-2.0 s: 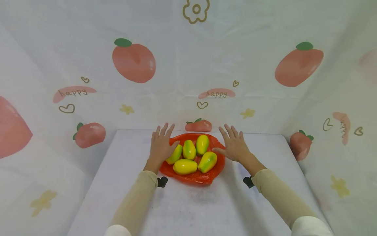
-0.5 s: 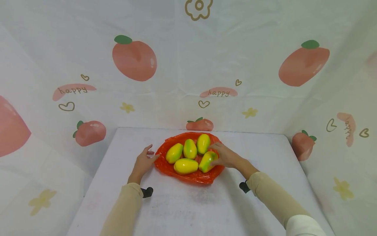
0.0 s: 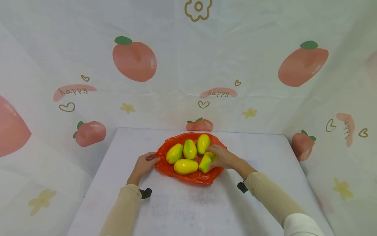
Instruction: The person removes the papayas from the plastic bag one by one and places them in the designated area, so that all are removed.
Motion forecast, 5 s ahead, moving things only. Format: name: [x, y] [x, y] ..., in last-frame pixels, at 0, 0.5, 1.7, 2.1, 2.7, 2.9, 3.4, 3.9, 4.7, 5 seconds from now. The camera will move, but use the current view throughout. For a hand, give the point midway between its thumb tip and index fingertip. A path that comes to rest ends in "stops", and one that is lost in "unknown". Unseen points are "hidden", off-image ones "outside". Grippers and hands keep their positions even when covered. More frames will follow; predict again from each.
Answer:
yellow-green papaya: [207, 162] [207, 163] [207, 163] [204, 159] [205, 147] [207, 145] [219, 144] [230, 142] [246, 142] [247, 143]
right hand: [205, 161] [204, 163] [204, 163] [203, 160] [204, 147] [207, 145] [219, 144] [231, 143] [248, 143] [250, 144]

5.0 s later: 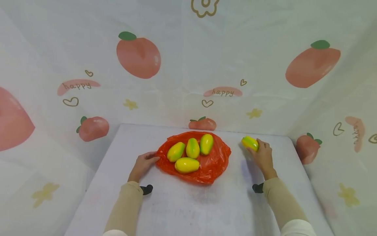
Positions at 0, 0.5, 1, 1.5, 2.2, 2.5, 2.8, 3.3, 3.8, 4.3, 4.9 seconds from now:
right hand: [253, 145] [252, 146] [253, 146] [252, 145] [245, 144] [238, 144] [231, 145] [219, 145] [210, 146] [206, 147] [200, 146]

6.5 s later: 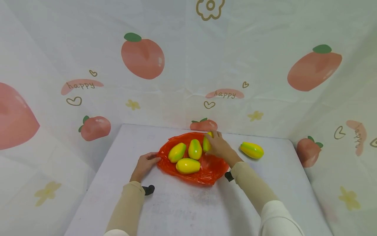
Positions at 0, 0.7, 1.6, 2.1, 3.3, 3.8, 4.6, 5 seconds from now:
yellow-green papaya: [209, 142] [215, 140] [230, 141] [240, 144] [270, 151] [273, 158] [269, 159] [268, 158]
right hand: [203, 145] [209, 142] [224, 143] [236, 145] [265, 151] [271, 159] [266, 159] [265, 158]

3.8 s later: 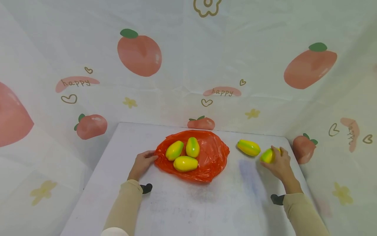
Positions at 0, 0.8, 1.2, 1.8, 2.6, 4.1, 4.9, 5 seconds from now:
right hand: [267, 156] [263, 156] [261, 155] [261, 154] [253, 150] [220, 153] [202, 153] unknown

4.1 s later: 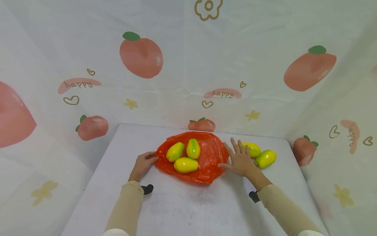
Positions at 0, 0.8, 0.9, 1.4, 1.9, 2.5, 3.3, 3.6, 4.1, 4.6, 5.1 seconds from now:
yellow-green papaya: [193, 149] [193, 149] [193, 149] [193, 149] [193, 149] [193, 149] [193, 149] [193, 149] [193, 149] [194, 147] [200, 146]
right hand: [221, 155] [203, 154] unknown

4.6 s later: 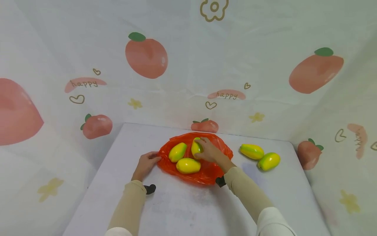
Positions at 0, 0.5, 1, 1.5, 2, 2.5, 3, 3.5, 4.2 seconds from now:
yellow-green papaya: [197, 148] [203, 146] [208, 148] [215, 149] [224, 151] [232, 155] [239, 158] [242, 164] [242, 166]
right hand: [192, 149] [198, 149] [203, 150] [211, 151] [220, 152] [228, 155] [236, 159] [240, 164] [240, 167]

